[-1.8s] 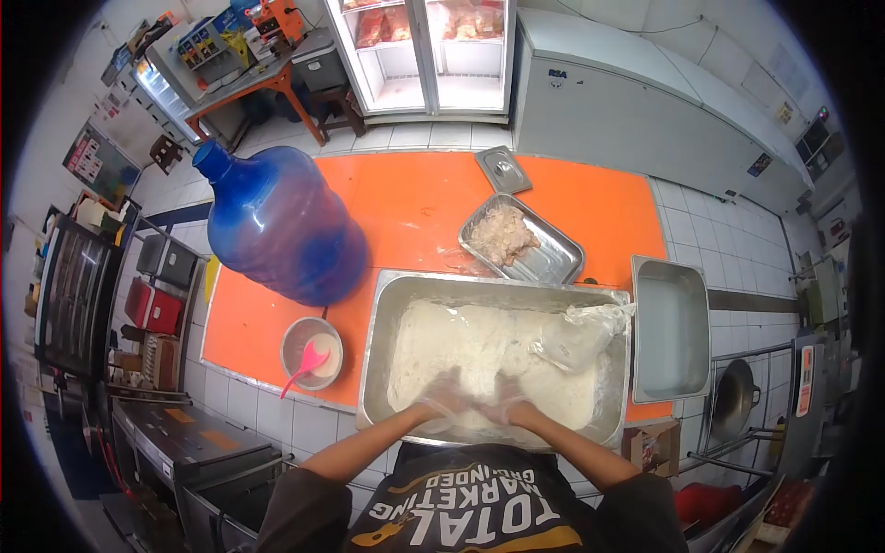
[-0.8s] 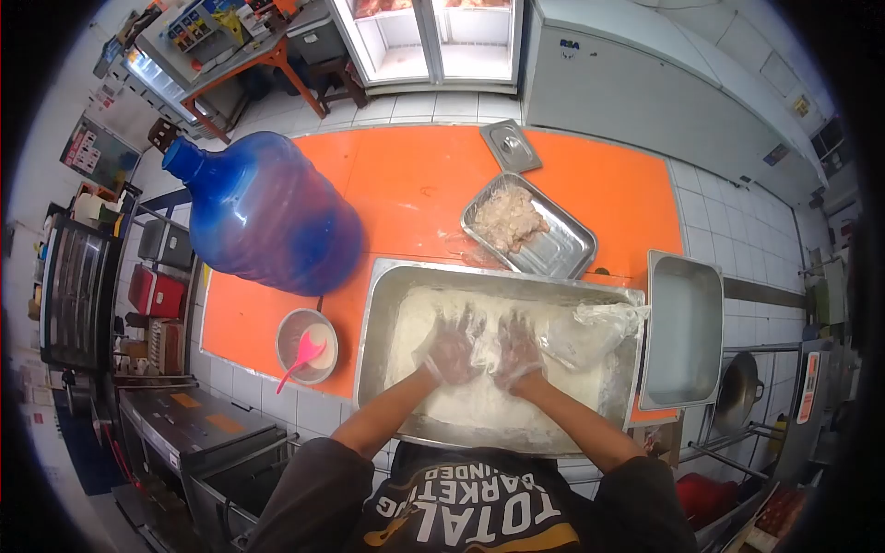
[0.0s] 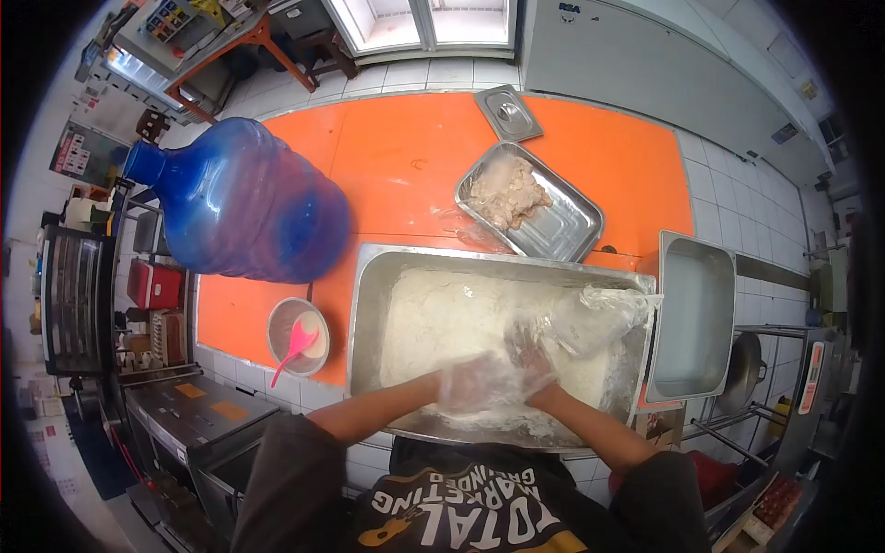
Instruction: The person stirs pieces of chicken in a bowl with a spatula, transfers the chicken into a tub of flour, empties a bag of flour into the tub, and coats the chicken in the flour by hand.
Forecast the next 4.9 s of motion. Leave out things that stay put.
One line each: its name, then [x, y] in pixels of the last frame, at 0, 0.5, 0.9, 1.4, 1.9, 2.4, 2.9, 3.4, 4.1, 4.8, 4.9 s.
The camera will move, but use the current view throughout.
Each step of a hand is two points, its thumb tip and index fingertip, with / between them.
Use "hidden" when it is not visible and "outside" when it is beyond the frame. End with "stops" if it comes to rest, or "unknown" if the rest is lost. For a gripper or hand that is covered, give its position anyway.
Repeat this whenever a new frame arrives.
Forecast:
flour-coated chicken pieces: [492, 376] [487, 378] [487, 394] [480, 384] [470, 391] [473, 378] [476, 383] [484, 365] [481, 395] stops
left hand: [488, 400]/[507, 382] [465, 351]/[487, 338] [475, 386]/[483, 367] [464, 377]/[458, 361] [463, 378]/[459, 356] [462, 369]/[459, 351] [439, 376]/[434, 369] [469, 357]/[472, 339] [464, 383]/[474, 372] [431, 385]/[432, 374] [417, 371]/[413, 365]
right hand: [505, 377]/[510, 336] [506, 392]/[500, 349] [501, 398]/[492, 369] [508, 400]/[496, 383] [486, 397]/[487, 390] [486, 376]/[488, 364] [522, 394]/[515, 384] [511, 359]/[502, 342] [503, 389]/[489, 370] [530, 396]/[523, 386] [547, 392]/[538, 379]

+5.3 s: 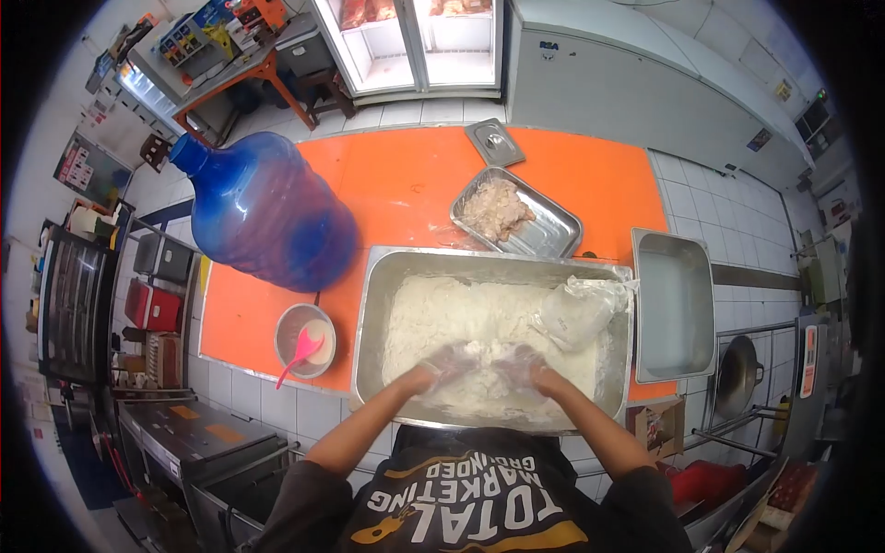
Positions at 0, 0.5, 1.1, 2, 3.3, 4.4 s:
flour-coated chicken pieces: [483, 368] [488, 383] [478, 389] [489, 385] [483, 360] [485, 381]
left hand: [463, 367]/[473, 359] [480, 374]/[481, 359] [469, 373]/[460, 372] [474, 376]/[468, 371] [490, 335]/[489, 319] [479, 380]/[480, 354]
right hand: [496, 366]/[492, 359] [508, 378]/[506, 375] [495, 391]/[486, 384] [522, 394]/[521, 389] [512, 365]/[501, 345] [510, 378]/[512, 375]

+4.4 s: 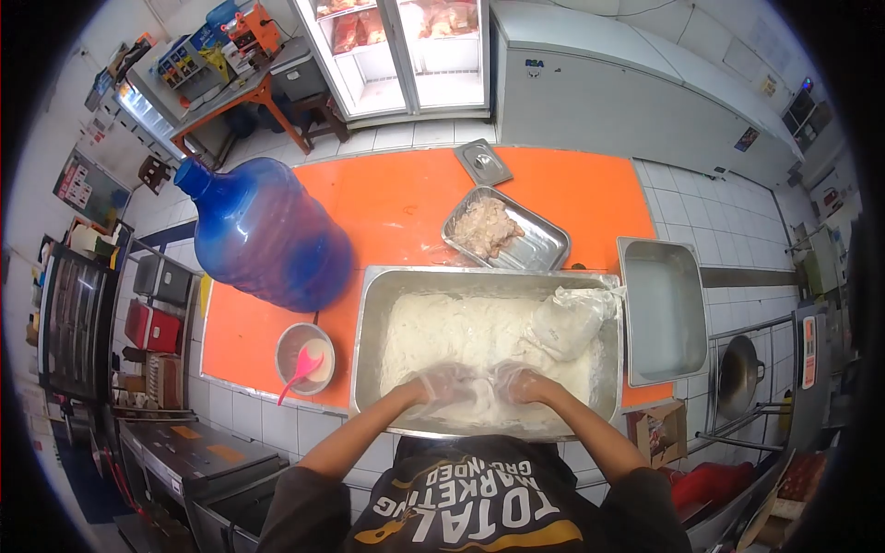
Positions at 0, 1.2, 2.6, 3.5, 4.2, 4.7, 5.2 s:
flour-coated chicken pieces: [480, 393] [472, 383] [476, 363] [480, 384] [475, 389] [477, 397] [472, 392]
left hand: [473, 391]/[474, 366] [445, 370]/[456, 358] [466, 371]/[461, 357] [475, 374]/[469, 363] [461, 381]/[473, 368] [474, 383]/[478, 378] [461, 374]/[465, 370]
right hand: [505, 389]/[507, 386] [495, 362]/[488, 357] [497, 371]/[494, 365] [493, 366]/[492, 366] [499, 375]/[493, 364] [500, 391]/[495, 389] [489, 379]/[489, 378]

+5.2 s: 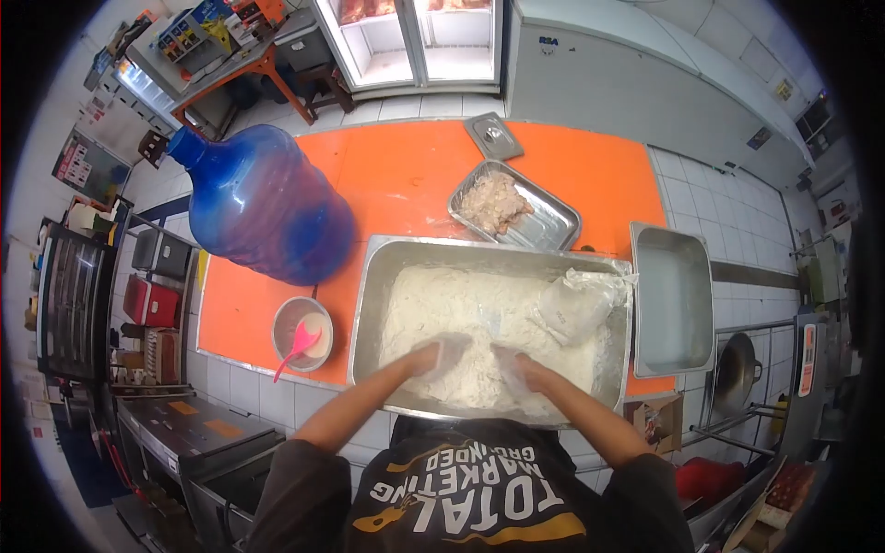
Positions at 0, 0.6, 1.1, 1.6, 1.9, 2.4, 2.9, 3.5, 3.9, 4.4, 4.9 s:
flour-coated chicken pieces: [474, 373] [480, 365] [472, 376] [483, 358] [479, 378] [481, 378] [476, 372] [501, 358] [501, 358] [482, 381] [476, 376]
left hand: [464, 354]/[468, 350] [480, 345]/[482, 339] [436, 367]/[438, 364] [466, 329]/[471, 318] [457, 374]/[461, 366] [474, 363]/[478, 358] [442, 365]/[443, 364] [416, 297]/[438, 284] [441, 301]/[451, 288] [476, 363]/[474, 360] [454, 364]/[458, 352]
right hand: [492, 360]/[492, 359] [495, 355]/[486, 351] [507, 377]/[510, 374] [503, 330]/[502, 326] [508, 386]/[503, 386] [498, 365]/[492, 358] [515, 373]/[513, 372] [443, 374]/[447, 371] [429, 383]/[427, 377] [495, 373]/[496, 375] [494, 364]/[492, 360]

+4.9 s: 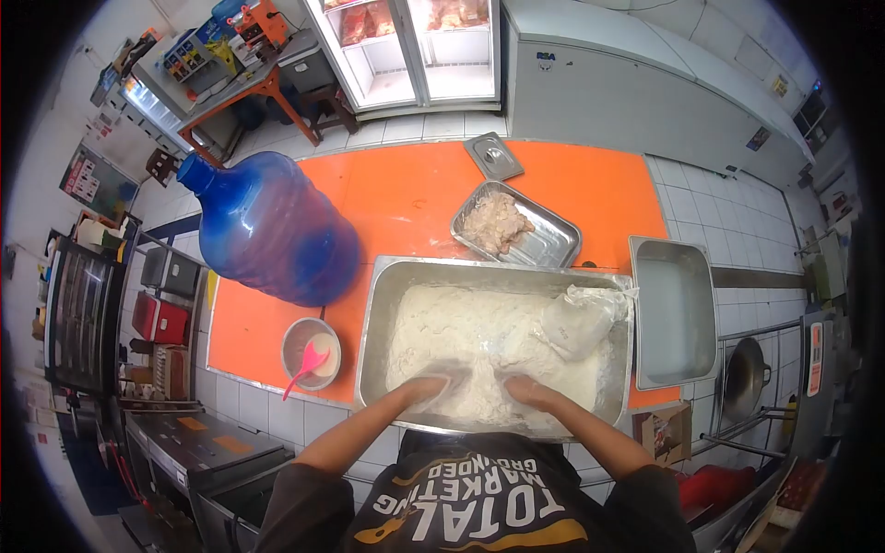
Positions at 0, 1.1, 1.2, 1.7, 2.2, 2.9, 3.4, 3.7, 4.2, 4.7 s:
flour-coated chicken pieces: [480, 393] [477, 386] [476, 380] [483, 362] [484, 379] [479, 395] [485, 393] hidden hidden hidden
left hand: [458, 382]/[463, 370] [458, 371]/[458, 364] [464, 352]/[469, 358] [471, 357]/[459, 340] [482, 335]/[478, 328] [471, 391]/[468, 381] [472, 392]/[479, 384] [507, 375]/[505, 362] [515, 371]/[511, 365] [519, 380]/[514, 372]
right hand: [498, 381]/[497, 377] [496, 375]/[497, 379] [495, 362]/[489, 369] [506, 362]/[501, 354] [495, 343]/[496, 346] [496, 392]/[492, 388] [507, 391]/[509, 390] [515, 335]/[501, 340] [511, 334]/[498, 335] [515, 328]/[501, 327]

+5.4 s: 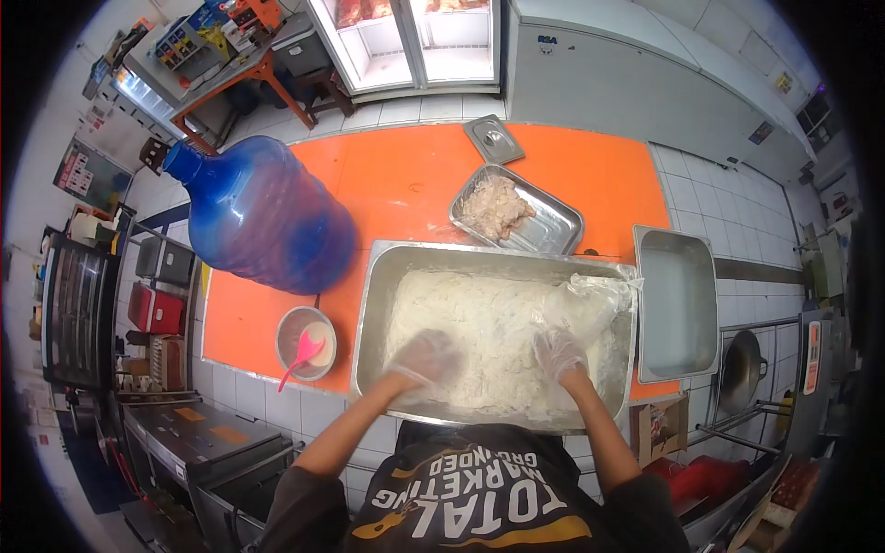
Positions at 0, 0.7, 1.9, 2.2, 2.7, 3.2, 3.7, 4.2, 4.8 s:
flour-coated chicken pieces: [491, 380] [486, 386] [485, 337] [492, 356] [490, 374] [488, 380] [484, 380] stops
left hand: [451, 366]/[449, 358] [478, 371]/[487, 360] [468, 344]/[464, 328] [483, 318]/[485, 309] [472, 355]/[470, 350] [458, 370]/[458, 369] [480, 366]/[494, 349] [444, 354]/[439, 351] [467, 362]/[478, 347]
right hand: [532, 350]/[545, 342] [496, 358]/[494, 366] [509, 349]/[516, 340] [514, 322]/[514, 319] [523, 355]/[522, 353] [516, 383]/[510, 376] [491, 354]/[498, 360] [522, 377]/[533, 378] [498, 349]/[488, 355]

